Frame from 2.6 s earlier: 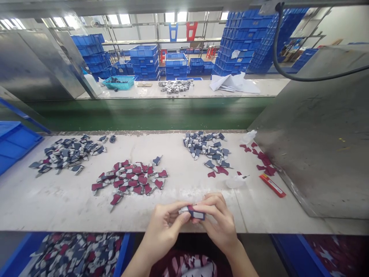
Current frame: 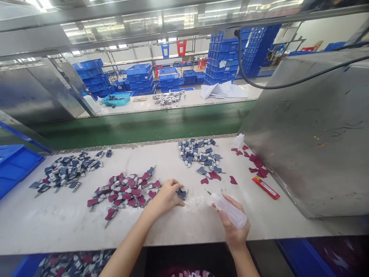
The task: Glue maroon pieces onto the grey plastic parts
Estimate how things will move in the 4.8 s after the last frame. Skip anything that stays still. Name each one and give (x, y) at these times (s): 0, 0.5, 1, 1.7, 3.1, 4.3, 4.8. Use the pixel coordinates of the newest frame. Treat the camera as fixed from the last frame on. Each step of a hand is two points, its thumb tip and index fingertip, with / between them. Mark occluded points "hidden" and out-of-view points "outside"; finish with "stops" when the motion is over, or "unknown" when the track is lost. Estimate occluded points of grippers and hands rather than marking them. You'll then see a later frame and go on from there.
translucent glue bottle: (230, 211) (208, 205) (207, 204) (213, 208) (206, 206) (231, 194) (231, 194)
grey plastic part: (182, 194) (183, 201) (184, 201) (184, 200) (183, 201) (177, 202) (174, 205)
left hand: (185, 203)/(185, 190) (182, 205)/(183, 201) (181, 204)/(183, 202) (182, 205)/(183, 201) (181, 206)/(183, 202) (177, 203)/(178, 199) (172, 206)/(173, 203)
right hand: (219, 208)/(221, 197) (199, 202)/(199, 199) (200, 201)/(199, 198) (206, 203)/(204, 201) (199, 203)/(197, 201) (223, 194)/(266, 193) (204, 180)/(200, 181)

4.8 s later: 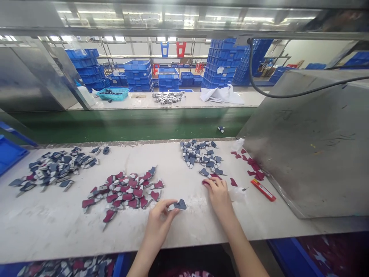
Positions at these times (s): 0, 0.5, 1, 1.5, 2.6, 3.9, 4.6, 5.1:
grey plastic part: (179, 205) (175, 201) (178, 203) (183, 207) (189, 212) (188, 208) (187, 212) (212, 203)
maroon piece: (206, 182) (183, 203) (180, 205) (188, 210) (192, 219) (187, 213) (187, 209) (215, 198)
left hand: (177, 207)/(177, 203) (174, 206)/(173, 196) (181, 211)/(177, 200) (184, 210)/(183, 205) (192, 217)/(187, 204) (181, 218)/(190, 203) (190, 215)/(194, 212) (152, 135)/(149, 133)
right hand: (207, 181)/(202, 182) (186, 203)/(187, 199) (184, 205)/(185, 209) (190, 205)/(187, 201) (193, 213)/(190, 214) (189, 208)/(184, 205) (190, 207)/(186, 209) (209, 204)/(213, 199)

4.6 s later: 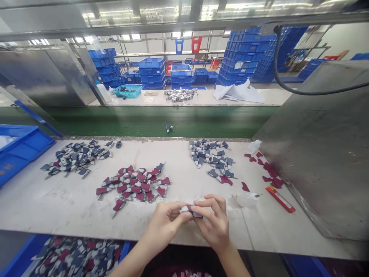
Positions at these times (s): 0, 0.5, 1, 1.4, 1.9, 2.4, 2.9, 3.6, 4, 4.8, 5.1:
grey plastic part: (191, 211) (219, 205) (225, 209) (214, 215) (202, 217) (197, 219) (188, 220) (170, 179) (163, 185) hidden hidden
maroon piece: (192, 209) (221, 201) (230, 207) (218, 213) (204, 214) (201, 216) (188, 217) hidden hidden hidden hidden
grey plastic part: (169, 128) (169, 128) (168, 126) (190, 173) (184, 181) stops
pile of maroon and grey parts: (134, 184) (134, 184) (134, 184) (134, 184) (134, 184) (134, 184) (134, 184) (134, 184) (131, 188) (95, 214) (59, 257)
left hand: (195, 215)/(199, 213) (161, 131)/(159, 130) (169, 132)/(167, 130) (186, 174)/(189, 175) (206, 228)/(206, 215) (200, 223)/(201, 217) (191, 223)/(191, 212) (162, 171)/(165, 164) (159, 156)/(163, 158) (110, 188)/(119, 182) (63, 232)/(79, 220)
right hand: (196, 207)/(191, 208) (216, 206)/(220, 202) (234, 208)/(231, 212) (224, 212)/(223, 221) (209, 214)/(208, 215) (204, 216)/(205, 219) (193, 218)/(190, 223) (164, 176)/(168, 175) (159, 184)/(162, 183) (111, 198)/(119, 186) (71, 246)/(77, 228)

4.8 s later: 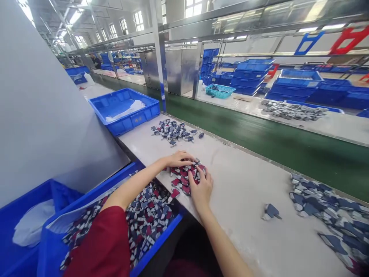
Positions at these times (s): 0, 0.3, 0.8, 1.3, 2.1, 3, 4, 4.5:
translucent glue bottle: outside outside outside outside outside (330, 276) (315, 267) (311, 266)
grey plastic part: (271, 212) (271, 212) (271, 212) (273, 207) (262, 227) stops
pile of maroon and grey parts: (186, 177) (160, 186) hidden hidden hidden hidden hidden hidden
left hand: (193, 164)/(197, 164) (161, 173)/(167, 172) (172, 181)/(173, 181) (274, 218)/(277, 206) (259, 227)/(265, 225) stops
right hand: (191, 172)/(196, 167) (162, 184)/(165, 176) (188, 224)/(184, 210) outside (308, 257)/(305, 250) (311, 256)/(309, 249) (297, 248)/(292, 242) (299, 251)/(291, 245)

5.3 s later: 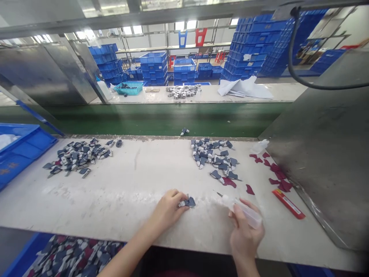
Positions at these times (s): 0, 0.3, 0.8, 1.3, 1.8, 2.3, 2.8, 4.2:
translucent glue bottle: (243, 211) (262, 207) (268, 209) stops
grey plastic part: (189, 202) (185, 201) (185, 201) (186, 201) (185, 200) (189, 203) (191, 207) (198, 219)
grey plastic part: (184, 132) (184, 132) (182, 130) (190, 159) stops
maroon piece: (228, 182) (228, 182) (228, 182) (227, 180) (224, 186) (191, 206) (195, 212) hidden
left hand: (187, 210)/(188, 204) (183, 150)/(180, 142) (183, 134)/(184, 129) (189, 188)/(189, 179) (182, 204)/(185, 200) (189, 213)/(187, 204) (192, 215)/(187, 208) (194, 228)/(200, 223)
right hand: (235, 205)/(238, 204) (251, 205)/(269, 208) (262, 209)/(298, 212) (235, 185)/(227, 180) (221, 188)/(219, 185) (194, 208)/(195, 208) (199, 213)/(197, 206) (201, 226)/(194, 213)

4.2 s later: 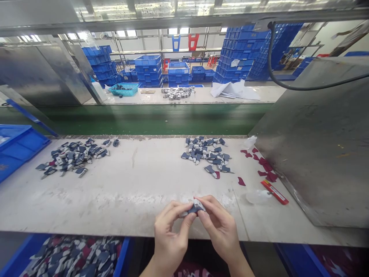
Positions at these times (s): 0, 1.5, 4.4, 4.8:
translucent glue bottle: (258, 198) (258, 198) hidden (233, 211)
grey plastic part: (195, 207) (188, 212) (111, 176) (111, 176)
maroon piece: hidden (191, 208) (110, 175) (110, 175)
grey plastic part: hidden hidden (191, 150) (180, 195)
left hand: (191, 213)/(197, 207) (187, 209)/(192, 212) (189, 152)/(193, 152) (176, 200)/(182, 194)
right hand: (198, 211)/(192, 200) (200, 208)/(187, 212) unknown

